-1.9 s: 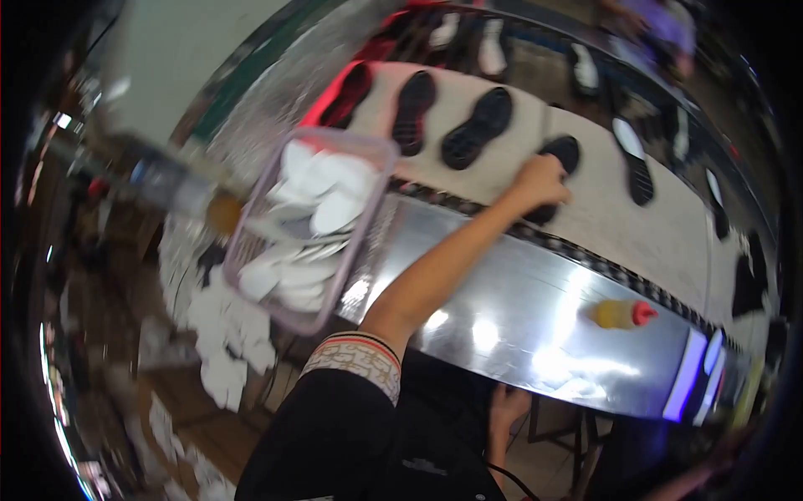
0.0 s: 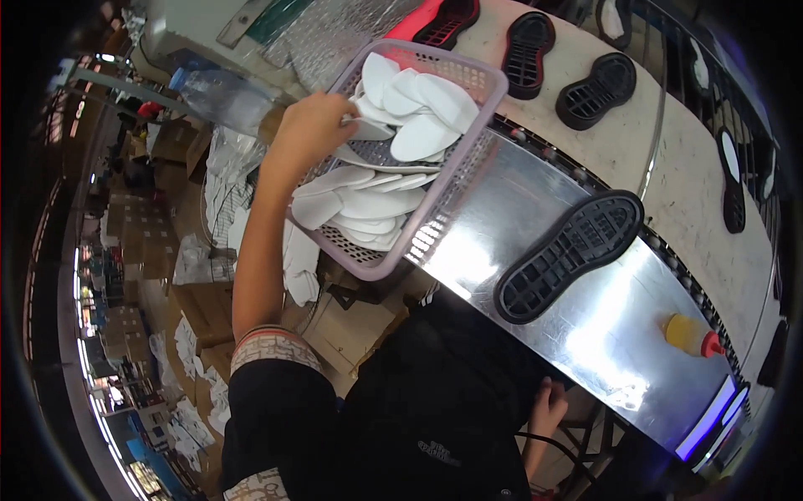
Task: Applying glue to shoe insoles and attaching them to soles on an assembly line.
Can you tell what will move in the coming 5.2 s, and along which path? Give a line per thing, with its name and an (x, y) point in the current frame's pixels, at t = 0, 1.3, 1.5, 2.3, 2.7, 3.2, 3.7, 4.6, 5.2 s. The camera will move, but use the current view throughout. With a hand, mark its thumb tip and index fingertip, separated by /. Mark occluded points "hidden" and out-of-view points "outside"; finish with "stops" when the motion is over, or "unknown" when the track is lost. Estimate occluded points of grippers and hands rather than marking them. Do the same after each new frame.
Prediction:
white insole pad: (366, 127) (596, 250) (606, 270) (567, 356) (574, 293) (584, 331) (588, 274) (605, 216) (594, 217)
glue squeeze bottle with red cap: (690, 334) (703, 301) (689, 316) (704, 272) (660, 335) (635, 380) (663, 341) (650, 351) (644, 365)
left hand: (354, 129)/(349, 116) (578, 258)/(582, 240) (588, 264)/(597, 254) (549, 333)/(567, 326) (558, 296)/(566, 279) (578, 318)/(579, 311) (566, 277)/(577, 260) (598, 235)/(583, 222) (606, 215)/(579, 194)
right hand: (546, 380)/(540, 389) (725, 322)/(721, 291) (694, 333)/(721, 288) (688, 291)/(714, 253) (683, 349)/(664, 317) (598, 404)/(655, 346) (679, 343)/(666, 321) (657, 347)/(646, 329) (646, 357)/(641, 339)

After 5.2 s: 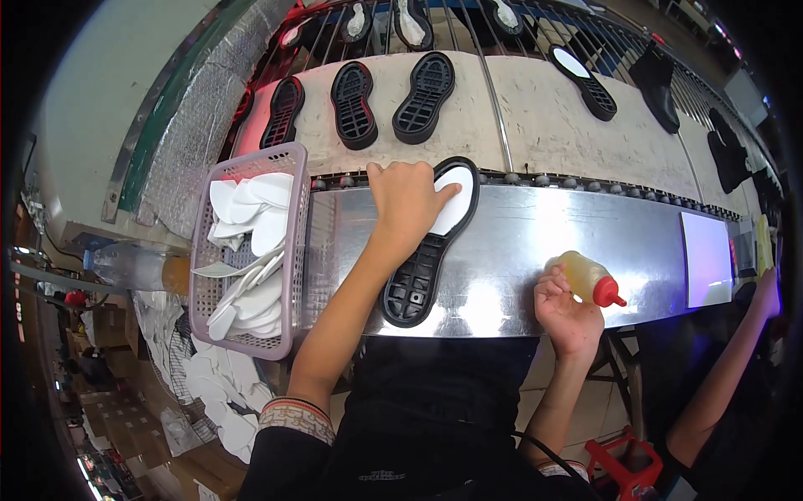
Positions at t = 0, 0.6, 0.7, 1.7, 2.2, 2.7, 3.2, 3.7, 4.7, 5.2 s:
black rubber shoe sole: (429, 244) (429, 244) (429, 244) (429, 244) (429, 244) (424, 236) (537, 128) (551, 98) (571, 101) (571, 101)
white insole pad: (450, 200) (448, 201) (456, 200) (449, 196) (441, 202) (438, 195) (549, 106) (559, 77) (570, 80) (570, 80)
glue squeeze bottle with red cap: (587, 278) (582, 259) stops
left hand: (459, 192)/(426, 193) (436, 212)/(457, 180) (438, 214)/(466, 182) (434, 229)/(469, 192) (429, 237)/(453, 195) (425, 326)/(418, 271) (538, 168)/(537, 137) (555, 139)/(551, 114) unknown
right hand: (585, 271)/(567, 262) (556, 298)/(533, 283) (571, 366)/(551, 349) (701, 475)/(688, 454) (628, 197)/(623, 198) (624, 197)/(624, 192) (628, 198)/(627, 193) (625, 194)/(623, 190) (648, 200)/(646, 196) (642, 206)/(641, 201)

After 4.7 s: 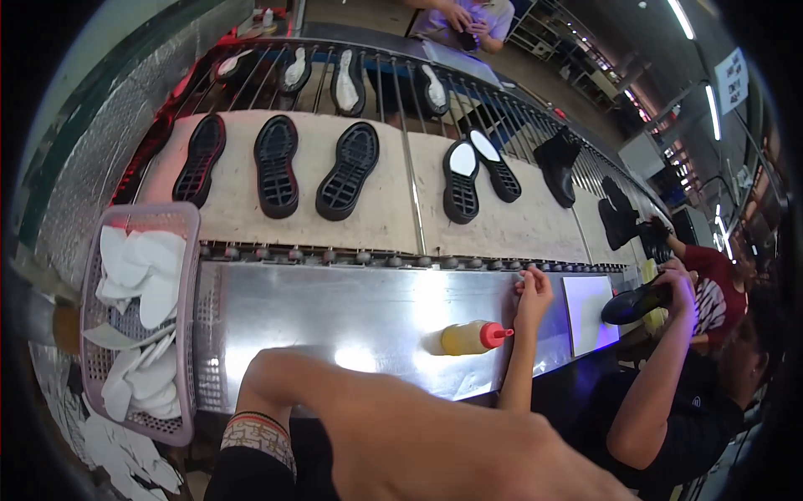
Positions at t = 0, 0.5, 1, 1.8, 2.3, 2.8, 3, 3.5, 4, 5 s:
black rubber shoe sole: (348, 170) (348, 170) (348, 170) (348, 170) (348, 170) (348, 170) (348, 170) (348, 170) (348, 170) (347, 293)

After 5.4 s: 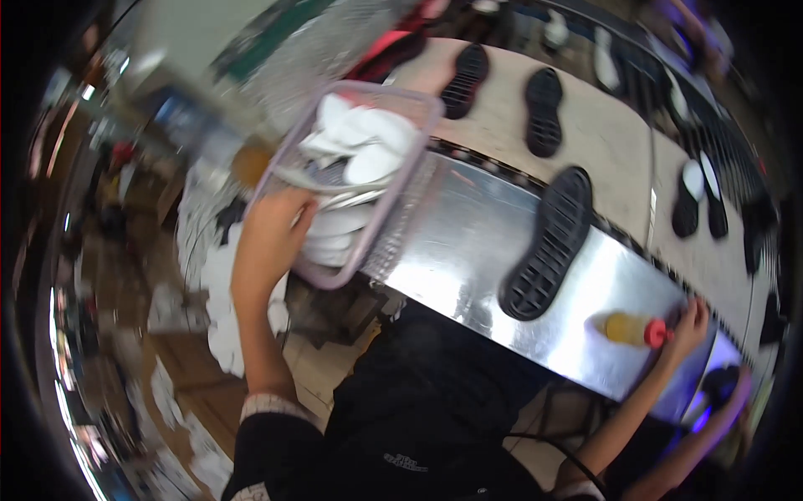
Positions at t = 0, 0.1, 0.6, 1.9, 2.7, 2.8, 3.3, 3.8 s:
white insole pad: (314, 200) (322, 210) (340, 174) (582, 221) (574, 216) (572, 224) (557, 203) (569, 215)
glue squeeze bottle with red cap: (634, 329) (634, 329) (634, 329) (642, 278) (586, 152) (609, 137) (644, 286) (645, 295)
left hand: (310, 215)/(311, 204) (306, 224)/(307, 213) (318, 183)/(319, 171) (581, 215)/(597, 204) (566, 175)/(609, 195) (562, 176)/(608, 195) (580, 213)/(571, 159) (585, 214)/(568, 181)
right hand: (692, 297)/(693, 293) (691, 295)/(691, 290) (699, 300)/(692, 299) (667, 293)/(637, 269) (589, 227)/(619, 148) (609, 186)/(631, 126) (651, 285)/(633, 263) (643, 297)/(628, 281)

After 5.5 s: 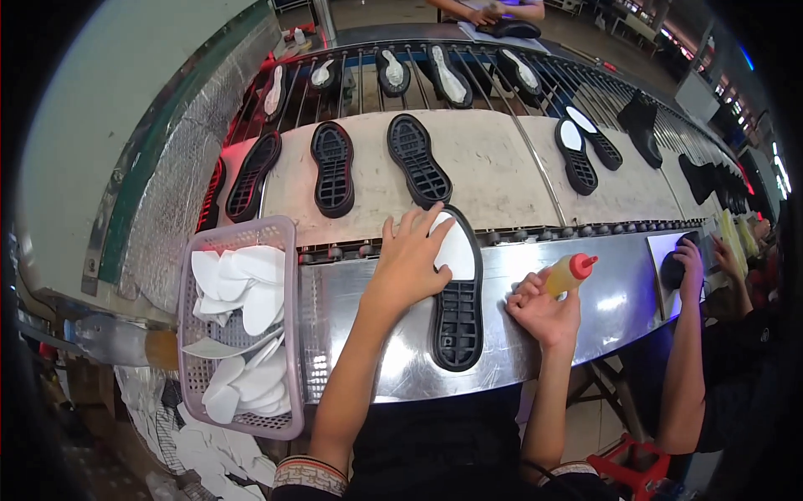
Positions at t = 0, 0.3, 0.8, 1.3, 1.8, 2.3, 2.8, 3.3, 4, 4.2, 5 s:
white insole pad: (454, 247) (469, 254) (459, 253) (456, 254) (456, 256) (454, 256) (450, 257) (448, 256) (447, 256) (441, 256) (465, 251)
left hand: (442, 267)/(444, 228) (446, 277)/(452, 236) (428, 258)/(436, 226) (429, 258)/(431, 230) (445, 277)/(443, 235) (443, 281)/(440, 239) (440, 273)/(434, 237) (436, 284)/(430, 236) (436, 278)/(416, 251) (436, 291)/(414, 270) (460, 348)/(458, 314)
right hand: (570, 273)/(549, 271) (571, 285)/(550, 285) (558, 274)/(532, 272) (560, 278)/(531, 272) (558, 279)/(530, 275) (557, 281)/(526, 275) (554, 280)/(523, 275) (552, 279)/(520, 275) (548, 288)/(507, 273) (534, 319)/(515, 310) (593, 262)/(588, 273)

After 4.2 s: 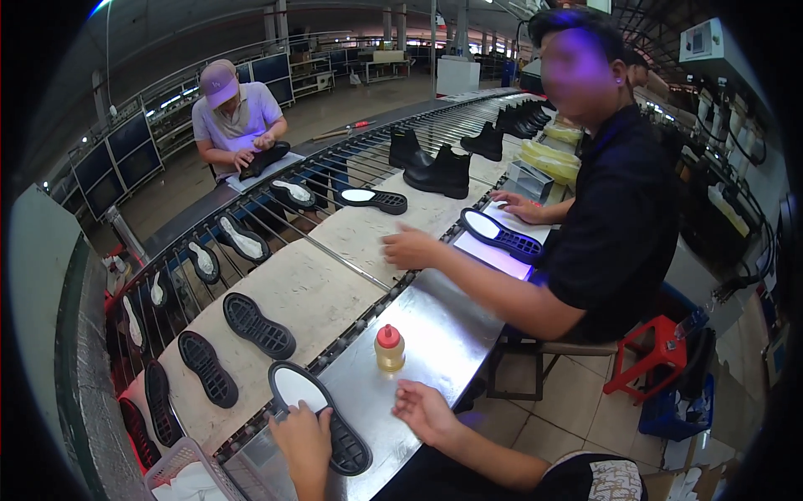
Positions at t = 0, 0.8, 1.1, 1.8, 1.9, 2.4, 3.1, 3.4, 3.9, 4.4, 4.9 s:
black rubber shoe sole: (321, 418) (321, 409) (329, 299) (276, 235) (286, 231) stops
white insole pad: (300, 391) (302, 380) (318, 280) (261, 228) (270, 227) stops
left hand: (327, 412)/(303, 409) (376, 436)/(351, 416) (359, 316)/(339, 302) (303, 248)/(279, 239) (304, 252)/(293, 252) (331, 389)/(393, 395) (295, 500)/(315, 499) (299, 483)/(336, 472) (325, 473)/(376, 461) (430, 480)/(480, 442) (387, 362)/(410, 348)
right hand: (413, 375)/(397, 380) (426, 297)/(431, 307) (433, 296)/(437, 308) (413, 307)/(425, 327) (418, 303)/(430, 323) (433, 299)/(441, 311) (436, 297)/(445, 309) (430, 297)/(440, 310) (433, 288)/(442, 302) (440, 287)/(448, 303) (436, 288)/(442, 309)

